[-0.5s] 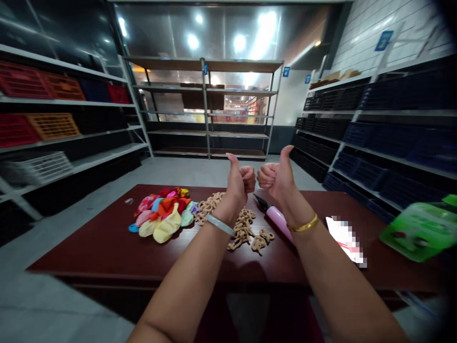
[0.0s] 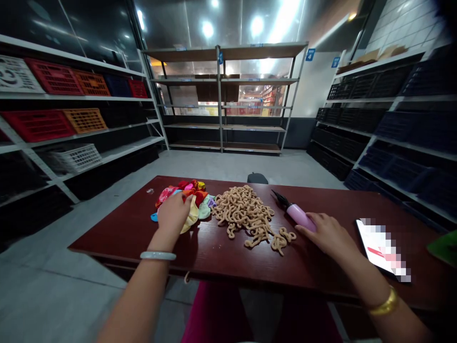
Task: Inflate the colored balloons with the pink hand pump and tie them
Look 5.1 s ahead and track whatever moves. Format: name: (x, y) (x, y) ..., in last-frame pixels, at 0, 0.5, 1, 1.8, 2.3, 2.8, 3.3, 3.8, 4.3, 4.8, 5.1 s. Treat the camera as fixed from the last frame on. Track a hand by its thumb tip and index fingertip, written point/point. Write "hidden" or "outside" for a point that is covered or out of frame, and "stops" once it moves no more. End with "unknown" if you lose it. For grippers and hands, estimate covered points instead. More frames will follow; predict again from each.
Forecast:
pink hand pump: (297, 214) (297, 209) (283, 182) (262, 193) (261, 194) (262, 194) (263, 194) (266, 192) stops
pale yellow balloon: (190, 217) (189, 216) (197, 170) (230, 163) (230, 169) (233, 165) (236, 164) (238, 166) (238, 169) (238, 168) (233, 169)
left hand: (194, 195)/(188, 201) (197, 194)/(192, 198) (182, 160)/(195, 165) (226, 162)/(226, 157) (234, 166)/(224, 169) (236, 166)/(239, 165) (241, 165)/(241, 165) (245, 165)/(246, 170) (251, 168)/(253, 172) (248, 167)/(250, 171) (243, 166)/(243, 171)
right hand: (300, 225)/(308, 215) (298, 220)/(306, 215) (284, 192)/(288, 179) (264, 200)/(265, 189) (262, 202)/(263, 192) (263, 200)/(264, 190) (262, 201)/(261, 194) unknown

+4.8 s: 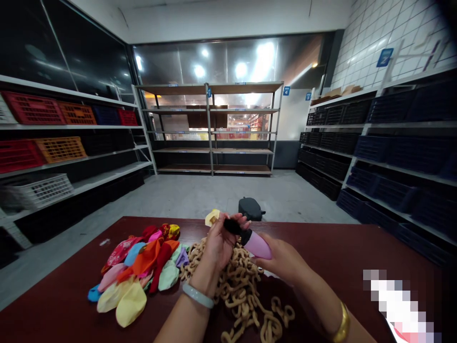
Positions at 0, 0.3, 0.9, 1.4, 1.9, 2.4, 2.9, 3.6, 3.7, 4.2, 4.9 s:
pink hand pump: (256, 245) (255, 243) (259, 243) (258, 243) (258, 243) (255, 245) (259, 245) (261, 248) (263, 249) (261, 247) (267, 247)
pale yellow balloon: (212, 217) (207, 218) (190, 213) (188, 212) (184, 210) (178, 211) (181, 214) (159, 212) (162, 216) (200, 224) (167, 212)
left hand: (226, 213)/(230, 217) (220, 211)/(221, 218) (215, 212)/(220, 216) (216, 212)/(216, 218) (217, 212)/(216, 218) (210, 211)/(211, 219) (213, 212)/(215, 219) (192, 208)/(196, 217) (192, 208)/(196, 217) (231, 223)/(235, 229) (200, 211)/(201, 220)
right hand: (254, 260)/(255, 240) (256, 258)/(261, 246) (263, 255)/(266, 244) (259, 253)/(264, 244) (259, 253)/(264, 243) (254, 255)/(260, 245) (261, 255)/(266, 245) (266, 261)/(267, 246) (268, 260)/(270, 248) (262, 260)/(267, 247) (271, 262)/(271, 247)

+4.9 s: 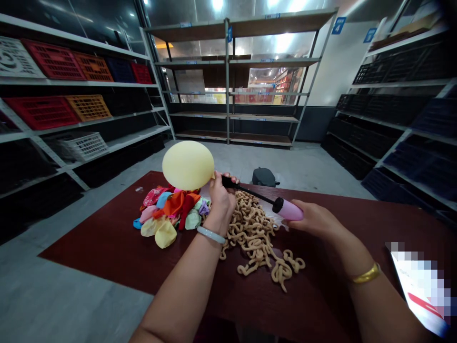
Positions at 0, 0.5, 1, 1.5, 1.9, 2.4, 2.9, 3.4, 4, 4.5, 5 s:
pink hand pump: (285, 209) (275, 208) (281, 208) (283, 209) (274, 208) (285, 209) (276, 209) (282, 209) (277, 208) (275, 209) (286, 211)
pale yellow balloon: (188, 165) (219, 170) (182, 161) (215, 167) (218, 164) (183, 161) (216, 170) (177, 161) (217, 167) (190, 163) (189, 164)
left hand: (219, 168)/(220, 177) (249, 181)/(251, 188) (216, 167)/(216, 174) (247, 179)/(245, 185) (247, 177)/(246, 184) (221, 168)/(220, 175) (252, 181)/(253, 187) (218, 167)/(216, 173) (255, 181)/(254, 186) (231, 170)/(231, 177) (227, 171)/(226, 178)
right hand: (286, 222)/(287, 210) (275, 221)/(280, 212) (283, 224)/(282, 213) (283, 223)/(285, 214) (273, 222)/(275, 211) (284, 224)/(284, 212) (275, 222)/(279, 210) (284, 225)/(283, 213) (276, 222)/(279, 211) (274, 225)/(275, 213) (287, 228)/(286, 215)

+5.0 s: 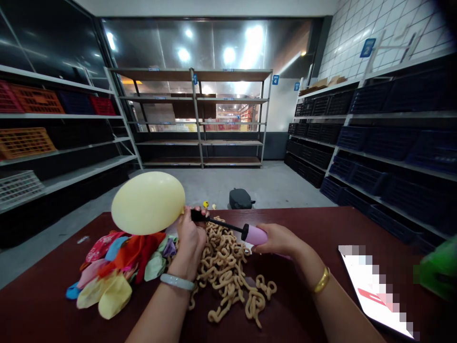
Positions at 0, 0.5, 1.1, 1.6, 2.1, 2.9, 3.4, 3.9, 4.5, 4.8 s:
pink hand pump: (253, 234) (243, 234) (248, 234) (251, 234) (240, 233) (253, 233) (242, 235) (252, 235) (250, 236) (244, 235)
pale yellow balloon: (149, 203) (174, 201) (128, 204) (159, 199) (165, 198) (161, 202) (173, 201) (133, 205) (179, 205) (173, 207)
left hand: (192, 203)/(192, 211) (217, 210)/(218, 215) (179, 201)/(181, 208) (202, 205)/(203, 212) (209, 206)/(209, 213) (206, 208)/(206, 213) (215, 209)/(215, 215) (183, 204)/(184, 209) (221, 212)/(221, 216) (217, 211)/(217, 215)
right hand: (257, 252)/(255, 239) (243, 248)/(247, 235) (251, 253)/(251, 240) (253, 250)/(255, 238) (241, 252)/(243, 238) (255, 251)/(255, 238) (241, 251)/(245, 238) unknown

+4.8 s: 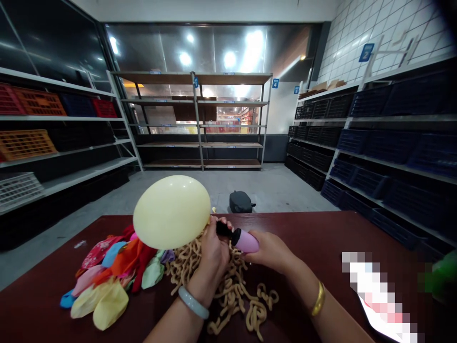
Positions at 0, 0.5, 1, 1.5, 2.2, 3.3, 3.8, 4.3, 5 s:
pink hand pump: (245, 241) (248, 241) (251, 239) (246, 241) (256, 240) (256, 242) (245, 242) (254, 241) (247, 241)
pale yellow balloon: (172, 212) (127, 212) (170, 205) (148, 200) (159, 208) (132, 212) (158, 216) (117, 210) (163, 204)
left hand: (217, 216)/(218, 220) (181, 206)/(184, 211) (215, 214)/(216, 219) (197, 208)/(199, 210) (208, 212)/(212, 217) (196, 210)/(196, 216) (218, 216)/(217, 221) (183, 206)/(185, 213) (219, 216)/(219, 221)
right hand: (244, 257)/(247, 244) (252, 261)/(250, 247) (252, 257)/(253, 245) (246, 261)/(248, 246) (258, 258)/(257, 244) unknown

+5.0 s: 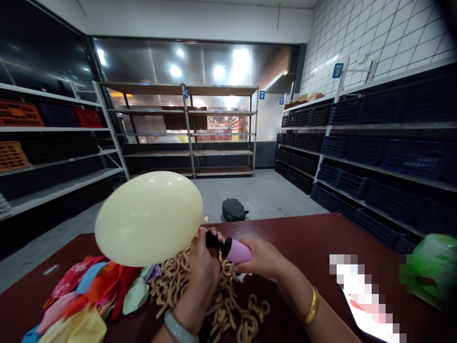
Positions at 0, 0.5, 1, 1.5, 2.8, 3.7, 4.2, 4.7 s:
pink hand pump: (236, 252) (240, 252) (237, 252) (233, 255) (258, 243) (295, 268) stops
pale yellow balloon: (149, 218) (78, 235) (159, 214) (148, 220) (147, 214) (245, 207) (251, 196) (242, 198)
left hand: (208, 227)/(208, 232) (163, 218)/(167, 224) (211, 228)/(215, 232) (199, 226)/(203, 232) (194, 226)/(194, 237) (241, 247)/(234, 264) (244, 242)/(243, 254) (247, 246)/(247, 253)
right hand: (236, 272)/(239, 255) (244, 272)/(243, 257) (239, 271)/(240, 257) (233, 273)/(236, 257) (259, 251)/(253, 235) (238, 254)/(237, 256) (244, 235)/(244, 240) unknown

